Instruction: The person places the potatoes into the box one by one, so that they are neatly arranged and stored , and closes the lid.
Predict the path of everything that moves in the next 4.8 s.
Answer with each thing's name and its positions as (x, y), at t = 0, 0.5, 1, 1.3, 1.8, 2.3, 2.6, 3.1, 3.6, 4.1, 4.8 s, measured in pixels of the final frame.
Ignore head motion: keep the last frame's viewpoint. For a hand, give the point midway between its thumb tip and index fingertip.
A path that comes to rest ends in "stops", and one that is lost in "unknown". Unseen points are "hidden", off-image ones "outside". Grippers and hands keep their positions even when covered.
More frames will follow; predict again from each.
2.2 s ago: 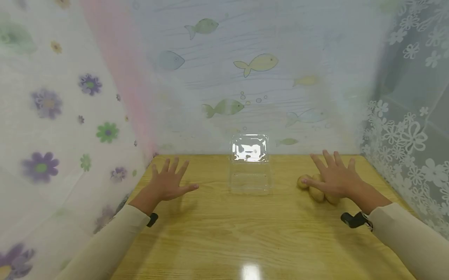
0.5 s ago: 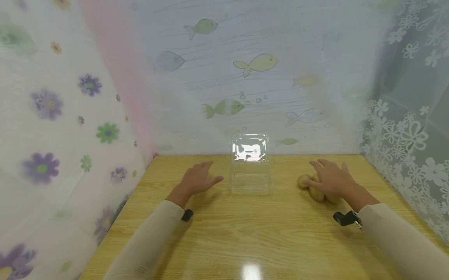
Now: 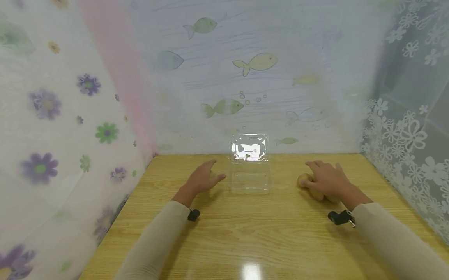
left hand: (219, 167) (223, 168) (223, 168) (224, 169) (227, 170) (229, 174) (229, 175) (229, 176) (229, 177) stops
right hand: (301, 171) (300, 173) (299, 176) (298, 178) (297, 180) (298, 178) (297, 178) (296, 178) stops

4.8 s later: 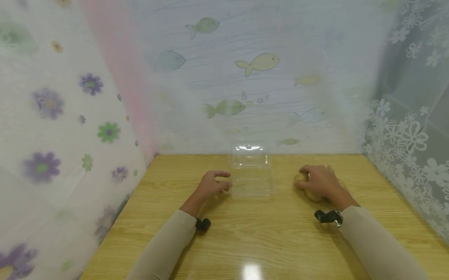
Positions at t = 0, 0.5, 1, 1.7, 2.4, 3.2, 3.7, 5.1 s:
clear plastic clamshell box: (251, 170) (252, 172) (253, 174) (254, 177) (255, 180) (255, 184) stops
small yellow potato: (301, 180) (301, 177) (300, 174) (299, 171) (295, 171) (291, 171) (286, 173) (268, 172)
left hand: (229, 180) (229, 181) (231, 183) (231, 187) (231, 190) (232, 193) stops
right hand: (295, 177) (295, 174) (295, 171) (293, 168) (290, 168) (285, 168) (281, 170) (263, 172)

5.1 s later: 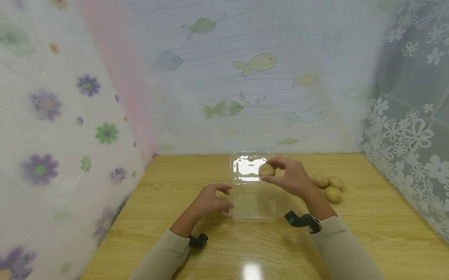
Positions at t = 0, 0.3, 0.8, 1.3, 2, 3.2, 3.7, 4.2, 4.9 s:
small yellow potato: (267, 172) (262, 175) (257, 179) (254, 182) (250, 186) (244, 191) (243, 193) (241, 196) (240, 199)
right hand: (261, 172) (257, 176) (252, 179) (248, 183) (245, 186) (239, 193) (238, 193) (236, 196) (235, 200)

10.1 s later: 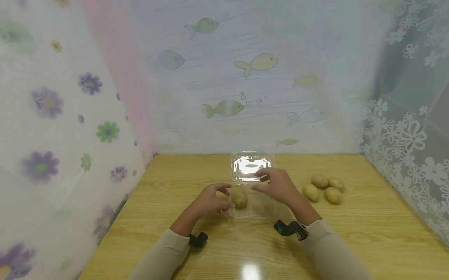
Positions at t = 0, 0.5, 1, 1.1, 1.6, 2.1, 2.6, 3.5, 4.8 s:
right hand: (250, 182) (258, 176) (268, 173) (271, 172) (286, 171) (291, 170) (299, 168) (310, 169) (312, 174)

